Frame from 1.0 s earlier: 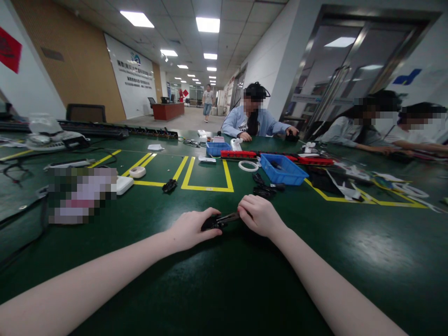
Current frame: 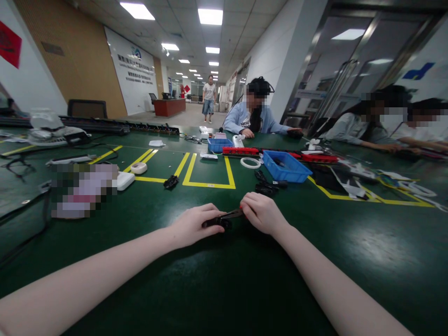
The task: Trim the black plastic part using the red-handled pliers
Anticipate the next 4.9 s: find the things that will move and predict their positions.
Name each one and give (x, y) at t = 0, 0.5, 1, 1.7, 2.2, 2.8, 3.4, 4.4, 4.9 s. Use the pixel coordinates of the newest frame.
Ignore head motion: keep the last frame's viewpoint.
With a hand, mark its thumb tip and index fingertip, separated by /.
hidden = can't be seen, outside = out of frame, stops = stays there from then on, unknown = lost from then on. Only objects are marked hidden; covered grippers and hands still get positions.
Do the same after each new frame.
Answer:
left hand: (223, 228)/(228, 217) (222, 228)/(219, 227) (221, 226)/(218, 222) stops

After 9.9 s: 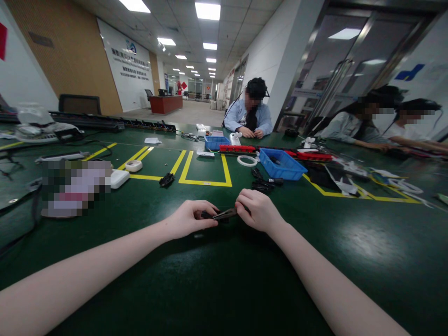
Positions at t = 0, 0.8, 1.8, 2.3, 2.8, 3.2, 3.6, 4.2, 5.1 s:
right hand: (237, 202)/(238, 210) (238, 199)/(241, 208) (237, 201)/(240, 210) (239, 200)/(242, 208) (240, 200)/(241, 207) (239, 200)/(241, 207) (239, 201)/(240, 208) (239, 200)/(241, 209) (239, 202)/(234, 198)

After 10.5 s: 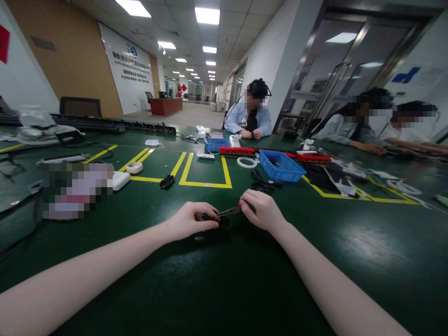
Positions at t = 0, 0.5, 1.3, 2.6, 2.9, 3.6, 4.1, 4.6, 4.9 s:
right hand: (241, 201)/(242, 208) (239, 203)/(240, 209) (240, 202)/(241, 209) (232, 203)/(236, 211) stops

